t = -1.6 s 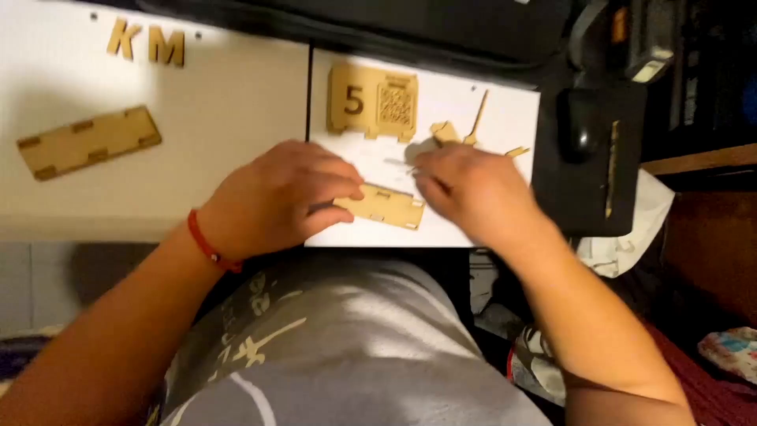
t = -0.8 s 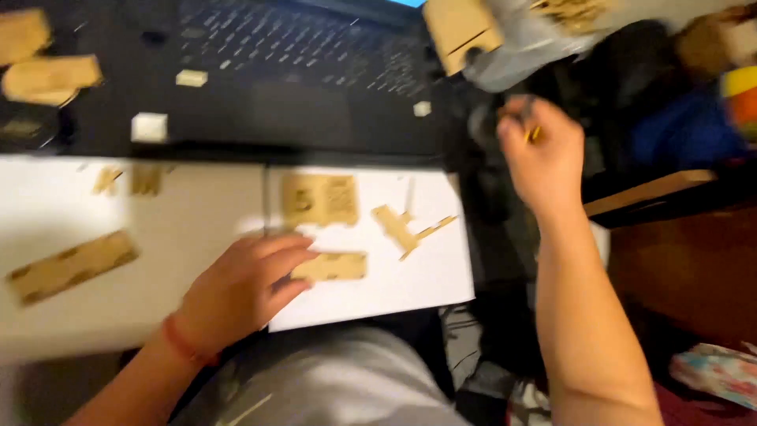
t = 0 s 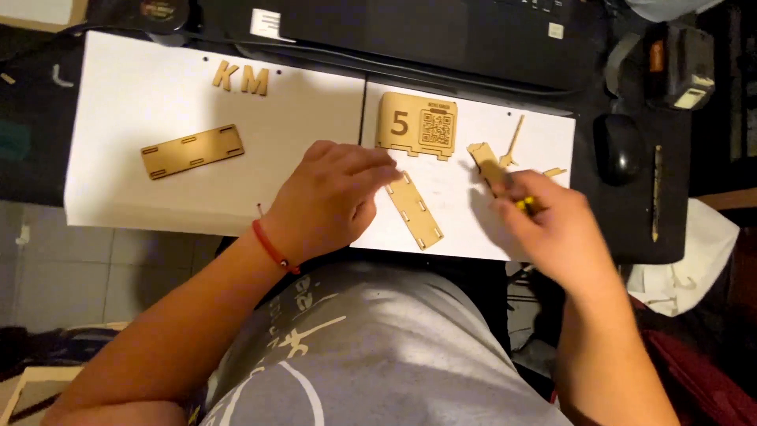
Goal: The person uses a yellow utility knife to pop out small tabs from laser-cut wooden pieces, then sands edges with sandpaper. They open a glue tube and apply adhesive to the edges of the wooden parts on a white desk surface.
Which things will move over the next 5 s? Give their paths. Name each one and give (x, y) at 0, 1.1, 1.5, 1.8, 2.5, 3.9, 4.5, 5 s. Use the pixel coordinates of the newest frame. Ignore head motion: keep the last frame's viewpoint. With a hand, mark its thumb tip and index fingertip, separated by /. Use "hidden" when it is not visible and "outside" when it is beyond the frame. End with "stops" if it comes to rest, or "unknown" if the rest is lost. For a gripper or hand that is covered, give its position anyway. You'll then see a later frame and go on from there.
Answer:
yellow utility knife: (524, 204) (580, 219) (615, 231) (615, 231) (615, 231) (615, 231) (572, 218) (578, 227)
slotted rectangular wooden plate: (413, 209) (410, 204) (406, 203) (408, 204) (501, 193) (458, 205) (431, 203) (430, 199)
slotted rectangular wooden plate: (193, 151) (193, 151) (190, 156) (324, 177) (416, 202) (311, 116) stops
left hand: (367, 192)/(399, 177) (258, 185)/(253, 174) (187, 172)/(181, 144) (313, 190)/(316, 162) (394, 217)/(402, 180) (419, 226)/(439, 174) (402, 215)/(419, 174) (404, 216)/(414, 180)
right hand: (501, 208)/(500, 192) (579, 235)/(567, 216) (461, 234)/(449, 229) (436, 226)/(438, 187) (523, 209)/(521, 201) (482, 216)/(480, 198) (580, 225)/(578, 213) (603, 223)/(591, 210)

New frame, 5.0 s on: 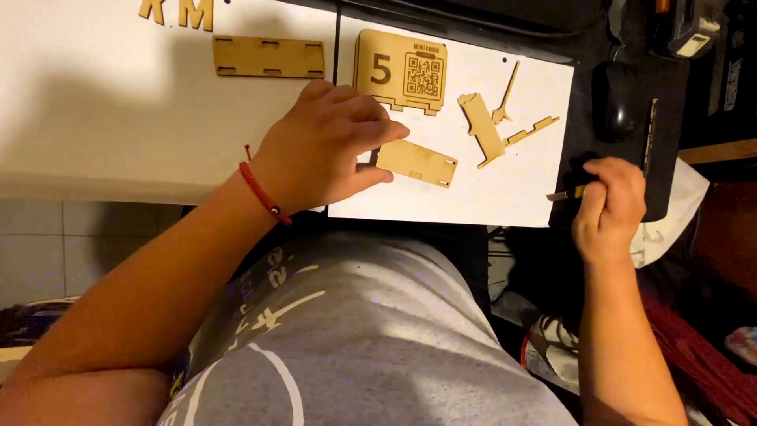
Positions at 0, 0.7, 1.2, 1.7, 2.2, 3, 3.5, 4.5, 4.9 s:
yellow utility knife: (577, 192) (563, 197) (449, 175) (427, 170) (424, 172) (421, 173) (420, 174) (433, 154) (424, 150)
right hand: (596, 185)/(584, 171) (564, 203)/(558, 190) (470, 201)/(448, 180) (457, 192)/(441, 174) (471, 204)/(444, 174) (470, 205)/(446, 172) (469, 205)/(445, 173) (480, 188)/(459, 155) (473, 185)/(446, 151)

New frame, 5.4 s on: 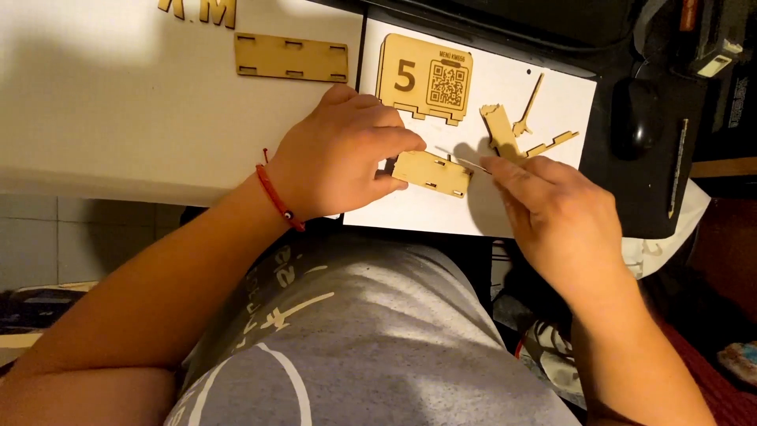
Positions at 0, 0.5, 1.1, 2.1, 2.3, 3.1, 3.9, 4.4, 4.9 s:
yellow utility knife: (473, 166) (438, 158) (429, 155) (433, 162) (421, 177) (418, 179) (510, 195) (504, 179) (513, 213)
slotted rectangular wooden plate: (431, 173) (426, 169) (425, 171) (424, 170) (426, 169) (425, 166) (442, 148) (443, 146) (461, 160)
left hand: (402, 184)/(416, 149) (401, 184)/(412, 146) (403, 188)/(411, 147) (398, 183)/(413, 145) (400, 182)/(411, 146) (402, 183)/(407, 146) (411, 131)/(407, 124) (400, 136)/(418, 110) (456, 180)/(469, 147)
right hand: (502, 186)/(486, 158) (456, 179)/(441, 148) (451, 182)/(432, 148) (473, 192)/(446, 157) (465, 201)/(434, 166) (460, 205)/(427, 168) (472, 188)/(485, 153) (468, 168)/(475, 160) (478, 185)/(482, 195)

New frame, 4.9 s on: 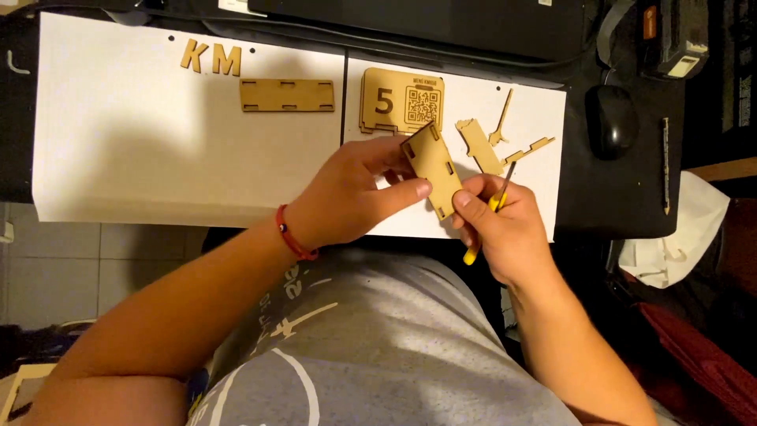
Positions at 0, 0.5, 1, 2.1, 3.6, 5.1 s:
yellow utility knife: (490, 215) (451, 181) (424, 196) outside (418, 187) (418, 187)
slotted rectangular wooden plate: (434, 170) (332, 109) (324, 117) (320, 139) (390, 190) (391, 193)
left hand: (425, 186)/(436, 157) (353, 128)/(347, 113) (337, 136)/(332, 112) (337, 162)/(327, 132) (394, 206)/(393, 182) (394, 207)/(392, 182)
right hand: (456, 193)/(461, 202) (436, 181)/(441, 170) (422, 200)/(422, 186) outside (426, 197)/(433, 185) (427, 199)/(429, 183)

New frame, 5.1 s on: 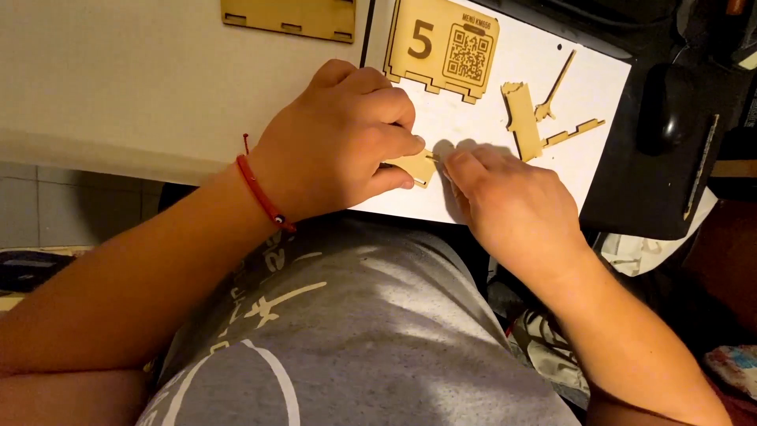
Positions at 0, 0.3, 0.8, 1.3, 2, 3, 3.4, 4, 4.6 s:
right hand: (448, 177)/(453, 157) (450, 179)/(453, 160) (455, 182)/(462, 168) (467, 188)/(469, 172) (450, 170)/(461, 164) (449, 172)/(460, 162) (452, 176)/(455, 156) (458, 178)/(461, 161) (461, 178)/(467, 169)

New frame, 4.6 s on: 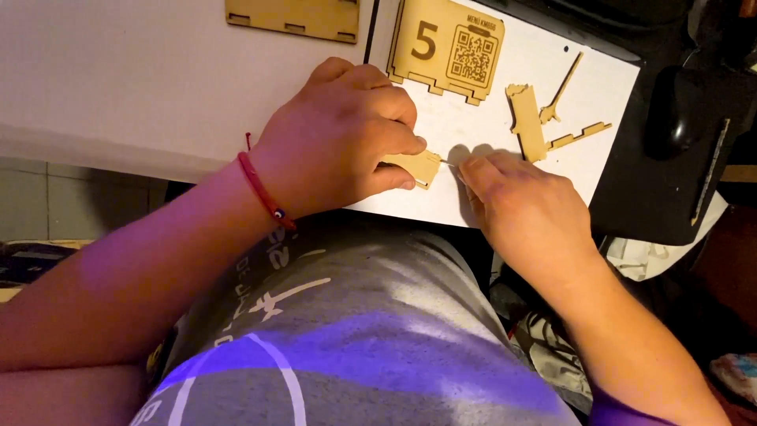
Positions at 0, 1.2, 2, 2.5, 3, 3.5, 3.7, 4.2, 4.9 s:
yellow utility knife: (453, 166) (447, 144) (446, 143) (445, 138) (456, 144) (468, 150) (472, 153) (474, 142) (445, 156)
slotted rectangular wooden plate: (413, 167) (421, 149) (421, 149) (425, 149) (425, 150) (421, 150) (423, 150) (423, 153) (414, 156)
left hand: (410, 180)/(413, 153) (424, 172)/(395, 149) (422, 172)/(396, 149) (419, 172)/(397, 150) (421, 174)/(396, 150) (420, 174)/(396, 149) (423, 174)/(395, 150) (421, 182)/(412, 141) (423, 176)/(406, 147)
right hand: (464, 179)/(471, 170) (447, 154)/(461, 163) (444, 154)/(454, 152) (452, 158)/(468, 163) (459, 159)/(470, 166) (443, 155)/(457, 158) (473, 167)/(480, 171) (466, 153)/(481, 120) (449, 157)/(452, 148)

